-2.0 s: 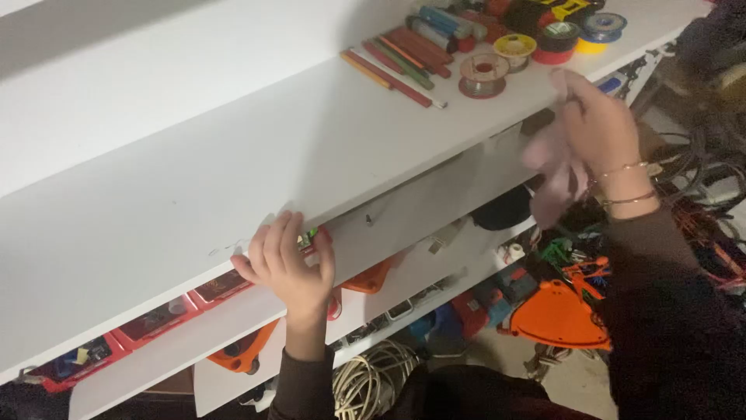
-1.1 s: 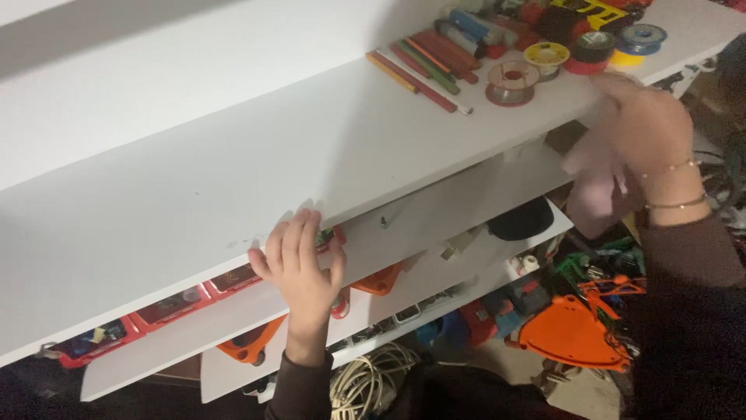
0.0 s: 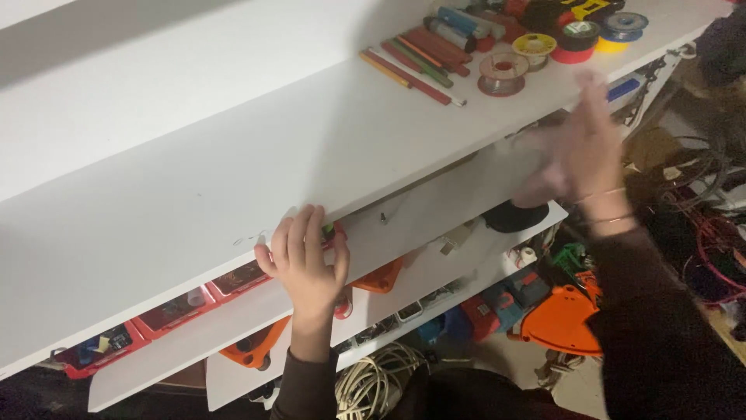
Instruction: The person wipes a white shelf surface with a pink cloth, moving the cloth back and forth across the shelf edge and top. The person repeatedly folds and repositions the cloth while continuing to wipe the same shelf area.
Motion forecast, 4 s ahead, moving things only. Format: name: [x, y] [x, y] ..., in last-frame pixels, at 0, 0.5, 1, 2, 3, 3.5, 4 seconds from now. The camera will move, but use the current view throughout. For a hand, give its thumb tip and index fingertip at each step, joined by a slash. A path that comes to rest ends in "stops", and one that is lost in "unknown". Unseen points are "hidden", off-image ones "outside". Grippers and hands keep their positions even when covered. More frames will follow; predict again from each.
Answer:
pink cloth: [550, 169] [516, 160] [582, 130] [419, 227] [455, 243] [386, 342] [388, 370]
left hand: [332, 230]/[321, 210] [331, 234]/[319, 210] [338, 235]/[324, 208] [333, 247]/[326, 216] [348, 240]/[328, 210] [399, 317]/[365, 281] [382, 348]/[378, 349]
right hand: [581, 121]/[579, 78] [552, 131]/[593, 100] [550, 121]/[532, 96] [356, 152]/[353, 157] [384, 180]/[379, 179] [361, 292]/[358, 288] [343, 354]/[323, 324]

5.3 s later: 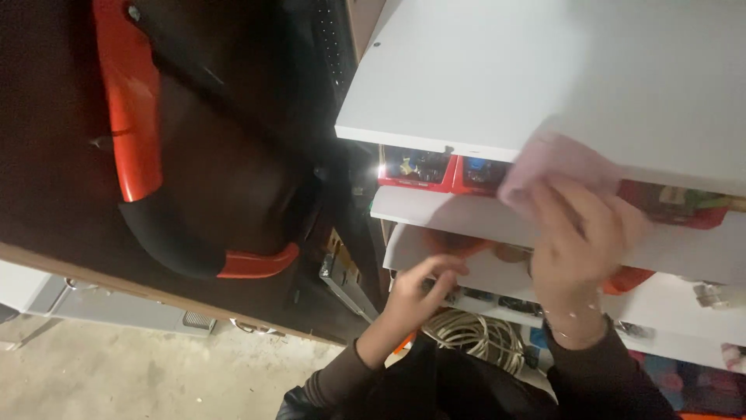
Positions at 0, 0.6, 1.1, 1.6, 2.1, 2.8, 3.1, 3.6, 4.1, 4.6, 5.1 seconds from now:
pink cloth: [557, 169] [508, 169] [511, 160] [457, 224] [426, 160] [452, 169] [451, 169] [457, 180] [455, 204] [459, 166] [444, 183]
left hand: [451, 272]/[462, 271] [429, 267]/[439, 272] [437, 274]/[445, 281] [413, 259]/[425, 246] [432, 205]/[404, 158] [439, 191]/[442, 144] [452, 188]/[446, 143] [464, 189]/[470, 146] [463, 242]/[463, 213] [503, 249]/[480, 183] [497, 257]/[478, 187]
right hand: [520, 192]/[537, 188] [496, 191]/[509, 180] [535, 159]/[531, 160] [517, 238]/[505, 232] [448, 166]/[429, 155] [454, 180]/[456, 149] [451, 181]/[463, 146] [454, 186]/[480, 150] [473, 250]/[486, 219] [464, 233]/[474, 188] [453, 239]/[463, 197]

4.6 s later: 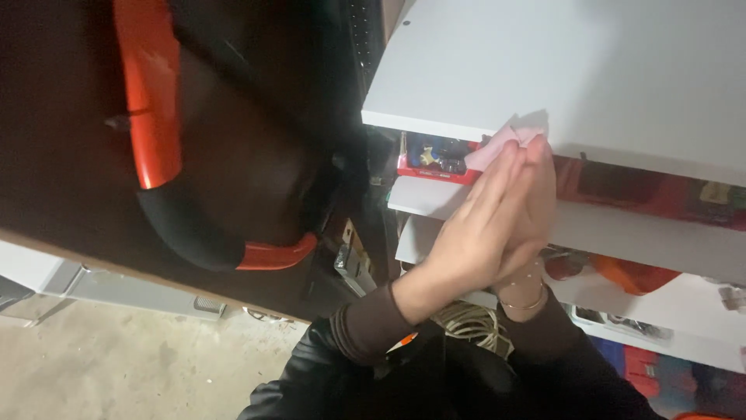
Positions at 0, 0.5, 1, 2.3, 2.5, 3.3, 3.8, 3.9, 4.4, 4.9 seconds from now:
pink cloth: [495, 148] [477, 168] [573, 151] [523, 269] [526, 284] [648, 223] [593, 183] [596, 182] [618, 207] outside
left hand: [540, 239]/[522, 166] [529, 247]/[513, 172] [564, 186]/[545, 147] [531, 240]/[548, 221] [532, 258]/[519, 223] [541, 259]/[555, 229] [553, 180]/[580, 144] [554, 182]/[582, 142] [558, 179]/[602, 129] [564, 197]/[593, 145]
right hand: [496, 220]/[511, 172] [484, 227]/[497, 182] [514, 189]/[532, 151] [565, 225]/[541, 228] [575, 210]/[551, 223] [644, 214]/[656, 215] [600, 164]/[597, 145] [603, 176]/[602, 146] [643, 201]/[638, 177] [745, 248]/outside

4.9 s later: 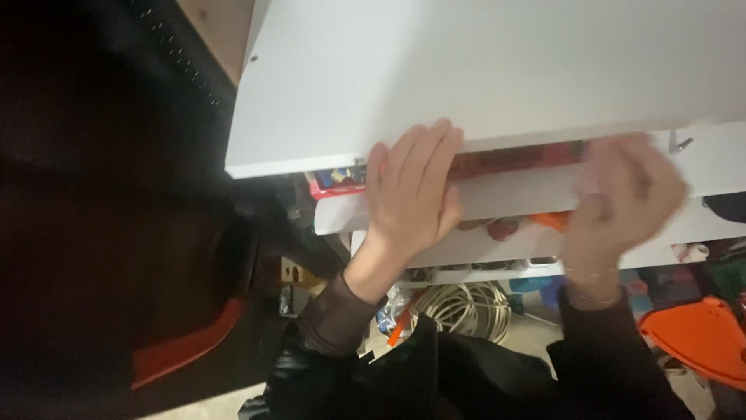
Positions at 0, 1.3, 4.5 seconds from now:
pink cloth: [600, 169] outside outside
left hand: [450, 184]/[455, 132] [452, 165]/[425, 131] outside
right hand: [603, 185]/[595, 145] outside outside

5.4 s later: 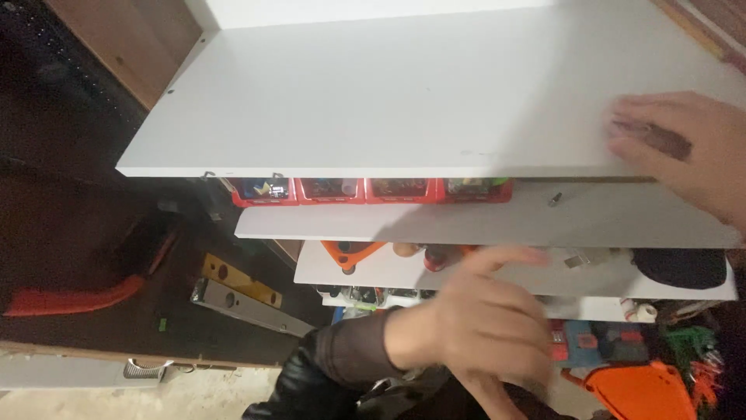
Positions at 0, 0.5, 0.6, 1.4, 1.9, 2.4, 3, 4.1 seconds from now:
pink cloth: [647, 134] [452, 111] [380, 110] [194, 94] [195, 83] [234, 45] [275, 63] [229, 79]
left hand: outside/[547, 369] [274, 222]/[308, 199] [218, 184]/[241, 165] [196, 176]/[182, 141] [194, 174]/[184, 137] [202, 171]/[184, 138] [215, 174]/[190, 144] [181, 172]/[172, 141]
right hand: [617, 145]/[615, 115] [431, 121]/[420, 118] [368, 116]/[354, 114] [204, 104]/[180, 100] [182, 81]/[166, 88] [236, 45]/[240, 49] [244, 54]/[233, 47] [224, 75]/[210, 71]

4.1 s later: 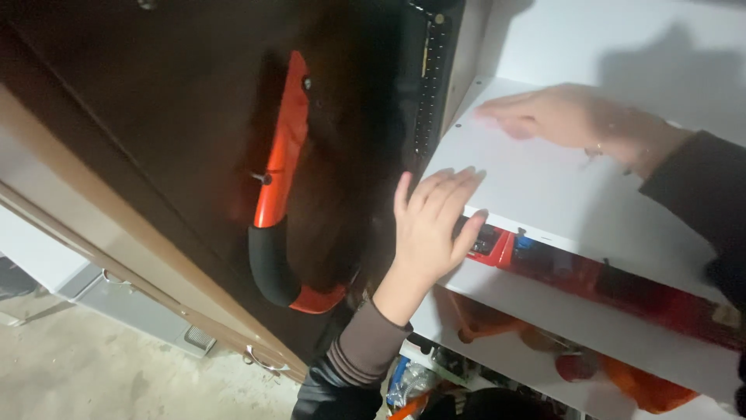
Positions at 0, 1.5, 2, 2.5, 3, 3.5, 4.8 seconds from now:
pink cloth: [504, 124] [596, 166] [451, 177] [459, 196] [536, 224] hidden [464, 246]
left hand: [482, 211]/[480, 176] [488, 220]/[480, 183] [419, 219]/[395, 178] [405, 235]/[373, 197] [439, 233]/[434, 185] [465, 224]/[470, 191] [460, 222]/[472, 188]
right hand: [508, 120]/[480, 110] [593, 170]/[582, 158] [459, 184]/[426, 173] [447, 201]/[423, 194] [518, 214]/[488, 214] [537, 336]/[529, 327] [463, 259]/[454, 243]

